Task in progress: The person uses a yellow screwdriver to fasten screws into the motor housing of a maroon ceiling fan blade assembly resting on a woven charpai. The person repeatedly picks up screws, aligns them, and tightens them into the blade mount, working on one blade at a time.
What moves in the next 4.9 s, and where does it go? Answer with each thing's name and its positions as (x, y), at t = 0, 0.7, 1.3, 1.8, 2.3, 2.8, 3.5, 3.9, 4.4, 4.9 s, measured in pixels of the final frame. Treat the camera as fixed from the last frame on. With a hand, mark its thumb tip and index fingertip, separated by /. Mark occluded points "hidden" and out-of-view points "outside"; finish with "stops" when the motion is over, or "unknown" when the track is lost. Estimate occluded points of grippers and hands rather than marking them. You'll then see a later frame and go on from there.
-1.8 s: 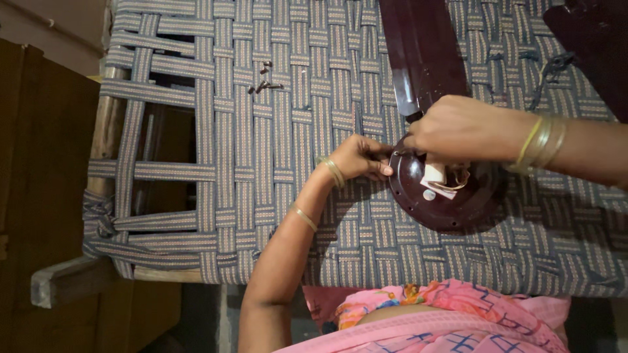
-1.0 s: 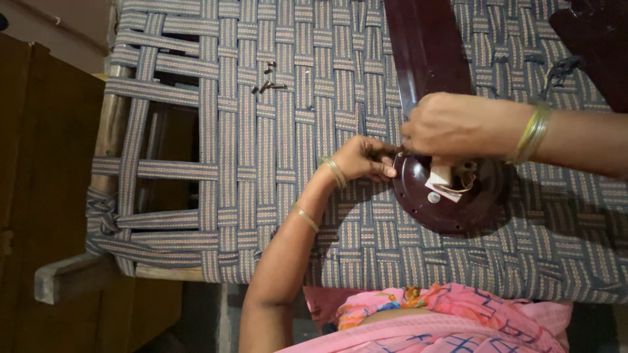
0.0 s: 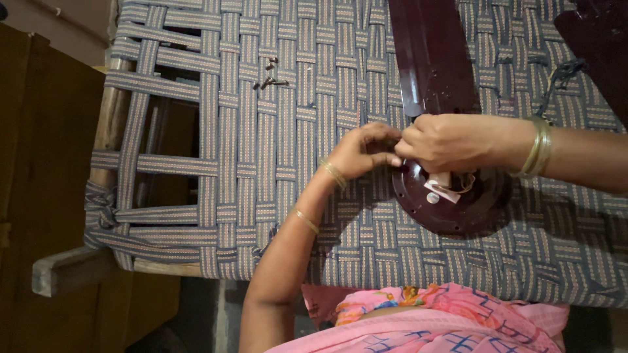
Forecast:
left hand: (396, 163)/(401, 140) (389, 151)/(399, 149) (400, 152)/(396, 136) (404, 149)/(407, 136) (400, 145)/(405, 135) (400, 149)/(403, 139) (406, 146)/(412, 135) (407, 148)/(408, 136) (415, 142)/(401, 134) (399, 142)/(408, 135)
right hand: (425, 154)/(446, 138) (412, 146)/(396, 143) (405, 146)/(391, 124) (417, 120)/(419, 109) (418, 118)/(420, 108) (422, 120)/(421, 110) (409, 131)/(412, 117) (428, 132)/(401, 126) (410, 132)/(398, 128) (409, 119)/(394, 123)

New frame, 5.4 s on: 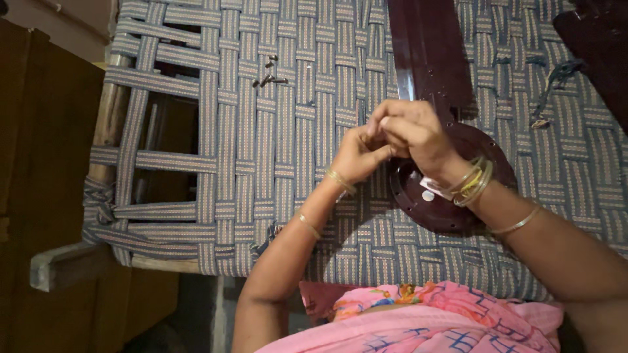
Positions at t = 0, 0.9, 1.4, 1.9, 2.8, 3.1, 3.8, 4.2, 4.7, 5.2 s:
left hand: (395, 146)/(399, 137) (391, 152)/(390, 140) (393, 154)/(389, 138) (399, 148)/(397, 147) (395, 191)/(399, 150) (398, 195)/(401, 151) (400, 194)/(404, 151) (399, 182)/(404, 136) (407, 161)/(408, 147) (401, 160)/(403, 149)
right hand: (390, 118)/(377, 130) (375, 110)/(368, 129) (362, 132)/(365, 157) (399, 159)/(391, 146) (443, 156)/(412, 140) (433, 165)/(403, 145) (439, 156)/(429, 137) (426, 154)/(419, 137) (403, 148)/(403, 131) (407, 119)/(398, 141)

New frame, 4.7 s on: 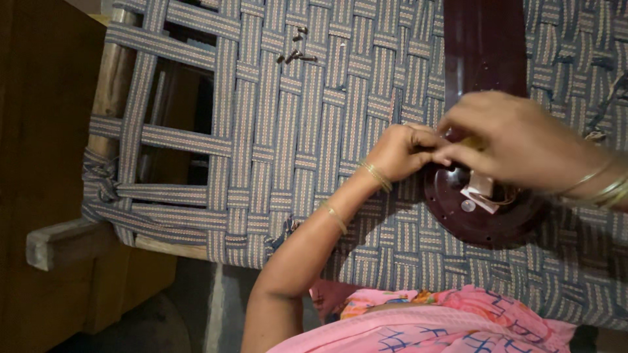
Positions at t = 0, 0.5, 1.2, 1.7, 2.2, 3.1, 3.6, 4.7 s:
left hand: (445, 161)/(449, 146) (439, 159)/(442, 147) (443, 156)/(442, 146) (435, 156)/(436, 145) (442, 157)/(442, 141) (437, 146)/(451, 137) (439, 152)/(442, 142) (429, 145)/(435, 141)
right hand: (452, 151)/(454, 131) (467, 121)/(450, 144) (477, 112)/(456, 124) (440, 106)/(425, 130) (435, 142)/(452, 129) (465, 136)/(451, 128) (458, 139)/(440, 122) (424, 111)/(429, 138)

